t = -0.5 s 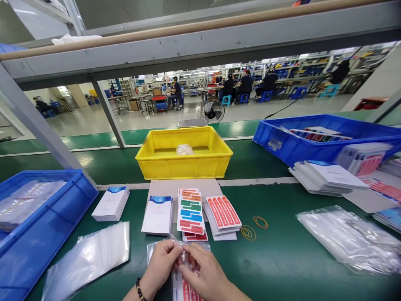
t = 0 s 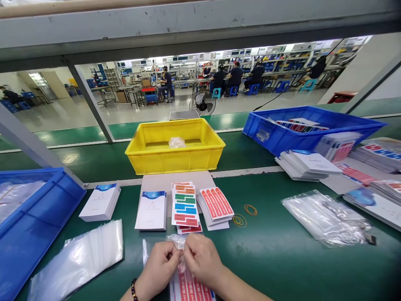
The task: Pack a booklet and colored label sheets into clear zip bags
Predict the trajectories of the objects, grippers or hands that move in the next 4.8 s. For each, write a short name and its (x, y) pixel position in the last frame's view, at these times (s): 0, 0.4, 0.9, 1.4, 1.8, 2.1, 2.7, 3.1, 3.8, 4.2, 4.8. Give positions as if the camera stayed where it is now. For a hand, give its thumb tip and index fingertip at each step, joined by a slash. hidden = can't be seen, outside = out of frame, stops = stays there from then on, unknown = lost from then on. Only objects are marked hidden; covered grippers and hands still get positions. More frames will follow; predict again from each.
clear zip bag: (172, 261) (178, 259) (186, 274) (183, 277) (178, 274) (185, 269) (197, 273) (206, 271) (209, 270) (195, 268) (197, 272)
white and blue booklet: (152, 210) (152, 210) (152, 210) (150, 212) (156, 230) (168, 244) (176, 263) (180, 262) (177, 261) (167, 256) (177, 263)
multicolored label sheet: (185, 205) (185, 205) (185, 205) (185, 205) (185, 205) (185, 205) (191, 202) (178, 254) (178, 254) (173, 256) (181, 265)
red label sheet: (216, 203) (216, 203) (216, 203) (216, 203) (216, 203) (216, 203) (216, 203) (214, 202) (215, 203) (174, 244) (183, 257)
left hand: (180, 249)/(171, 264) (173, 239)/(166, 255) (169, 259)/(170, 267) (179, 271)/(178, 285) (142, 226)/(171, 230) (160, 237)/(167, 231) (167, 241)/(181, 244) (173, 239)/(181, 242) (175, 238)/(179, 240) (166, 231)/(178, 236) (179, 249)/(188, 246)
right hand: (188, 243)/(193, 255) (184, 259)/(180, 260) (187, 260)/(197, 267) (156, 226)/(157, 229) (172, 235)/(163, 236) (191, 196)/(189, 188) (200, 184)/(199, 191) (203, 211)/(202, 215) (226, 210)/(214, 204) (177, 270)/(170, 264) (195, 230)/(193, 229)

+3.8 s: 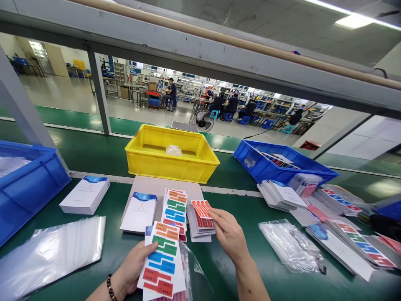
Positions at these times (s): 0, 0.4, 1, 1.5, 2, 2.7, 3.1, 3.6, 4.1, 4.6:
clear zip bag: (193, 278) (182, 273) (183, 278) (173, 298) outside (168, 298) (168, 296) (159, 291) (164, 291) (165, 296)
white and blue booklet: (160, 266) (151, 259) (161, 268) (171, 279) (171, 280) (179, 244) (178, 250) (158, 299) (163, 298) outside
multicolored label sheet: (161, 259) (157, 260) (163, 270) (168, 284) (168, 282) (178, 243) (176, 249) (158, 299) (163, 297) (163, 300)
red label sheet: (203, 214) (159, 248) (165, 263) (168, 277) (166, 279) (177, 240) (176, 246) outside outside outside
left hand: (162, 242)/(165, 245) (156, 233)/(166, 240) (166, 253)/(174, 251) (173, 275)/(175, 262) (171, 270)/(176, 266) (166, 260)/(167, 269) (168, 265)/(168, 274) (163, 248)/(164, 253) (165, 251)/(161, 255) (168, 257)/(165, 264)
right hand: (215, 222)/(205, 214) (162, 274)/(155, 267) (183, 237)/(181, 236) (182, 242)/(177, 247) (178, 249)/(178, 246) (192, 226)/(194, 228) (189, 229)/(191, 228) (172, 265)/(168, 265) (176, 249)/(179, 258) (171, 255)/(174, 265)

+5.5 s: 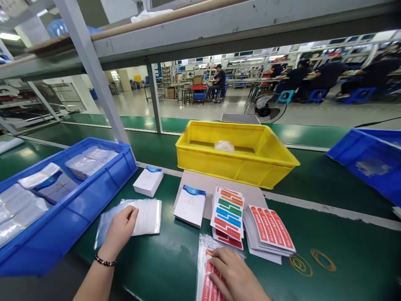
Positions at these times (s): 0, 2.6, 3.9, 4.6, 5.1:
clear zip bag: (130, 221) (213, 267) (218, 273) (209, 270) (231, 272)
white and blue booklet: (190, 205) (190, 205) (190, 205) (193, 204) (206, 250)
left hand: (139, 212)/(138, 220) (220, 265)/(212, 277) (206, 255)/(201, 264) (188, 224)/(210, 244) (204, 240)/(213, 235)

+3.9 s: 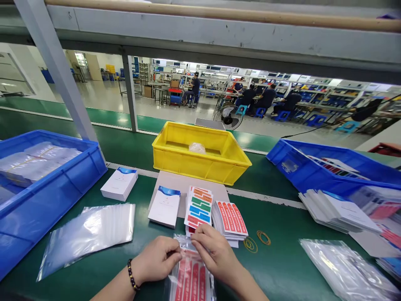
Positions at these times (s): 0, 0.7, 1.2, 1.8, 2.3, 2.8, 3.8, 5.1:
clear zip bag: (191, 272) (185, 270) (204, 267) (209, 270) (212, 273) (213, 272) (213, 277) (212, 279)
white and blue booklet: (165, 206) (167, 206) (180, 252) (183, 260) (184, 261) stops
multicolored label sheet: (200, 208) (200, 208) (200, 212) (200, 206) (191, 259) (187, 261) stops
left hand: (180, 256)/(175, 266) (163, 227)/(184, 244) (178, 242)/(187, 234) (185, 253)/(192, 249) (180, 232)/(195, 243) (188, 243)/(190, 245) stops
right hand: (195, 241)/(190, 246) (183, 219)/(176, 218) (209, 202)/(209, 194) (217, 188)/(216, 194) (202, 224)/(202, 231) (231, 218)/(234, 225) (224, 219)/(233, 219) (241, 220)/(251, 219)

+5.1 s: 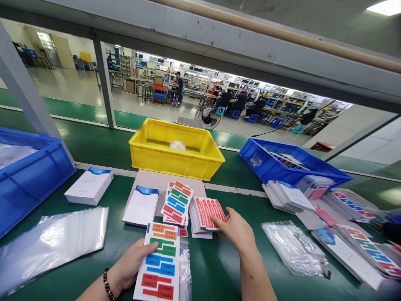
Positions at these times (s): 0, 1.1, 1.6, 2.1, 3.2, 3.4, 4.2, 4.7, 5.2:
clear zip bag: (185, 274) (176, 280) (168, 283) (166, 280) (162, 285) (166, 278) (168, 271) (165, 277) (165, 277)
clear zip bag: (53, 245) (53, 245) (53, 245) (53, 245) (53, 245) (53, 245) (53, 245) (54, 245) (112, 260)
white and blue booklet: (159, 264) (164, 258) (177, 226) (168, 251) (161, 291) (167, 281) hidden hidden hidden
multicolored label sheet: (159, 263) (163, 259) (176, 227) (168, 251) (161, 290) (167, 281) hidden hidden hidden
red label sheet: (211, 212) (162, 253) (178, 222) (168, 246) (160, 291) (167, 277) (168, 274) (166, 278) (166, 278)
left hand: (162, 243)/(166, 243) (164, 247)/(171, 246) (162, 261)/(165, 270) (164, 251)/(164, 259) (167, 252)/(162, 260) (158, 242)/(159, 238) (140, 239)/(146, 240) (48, 253)/(33, 267) (129, 254)/(123, 268)
right hand: (214, 213)/(223, 211) (177, 235)/(179, 236) (194, 218)/(195, 218) unknown

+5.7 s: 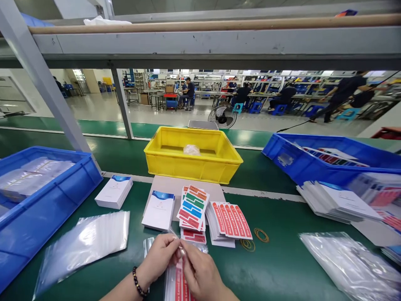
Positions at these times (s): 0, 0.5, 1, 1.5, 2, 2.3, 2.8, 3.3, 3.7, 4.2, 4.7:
clear zip bag: (166, 261) (164, 260) (170, 257) (183, 273) (180, 278) (175, 275) (179, 273) (191, 276) (197, 277) (209, 273) (206, 273)
white and blue booklet: (159, 210) (159, 210) (159, 210) (159, 210) (158, 210) (157, 209) (174, 234) (175, 255) (177, 261) (180, 260) (181, 257)
multicolored label sheet: (193, 207) (193, 207) (193, 207) (193, 207) (193, 207) (193, 207) (193, 207) (194, 207) (195, 202) (180, 258) (180, 254)
left hand: (183, 237)/(179, 254) (183, 252)/(174, 264) (178, 241)/(168, 254) (177, 261)/(174, 267) (179, 278)/(179, 290) (182, 277)/(183, 283) (163, 225)/(173, 226) (174, 245)/(185, 248) (176, 253)/(186, 255) (179, 236)/(186, 247) (178, 235)/(182, 244)
right hand: (186, 261)/(177, 242) (187, 251)/(192, 266) (184, 259)/(180, 255) (194, 262)/(204, 273) (163, 233)/(158, 221) (165, 221)/(165, 226) (195, 221)/(191, 217) (205, 199)/(206, 196) (210, 193)/(210, 198) (200, 227)/(199, 229) (240, 215)/(246, 225)

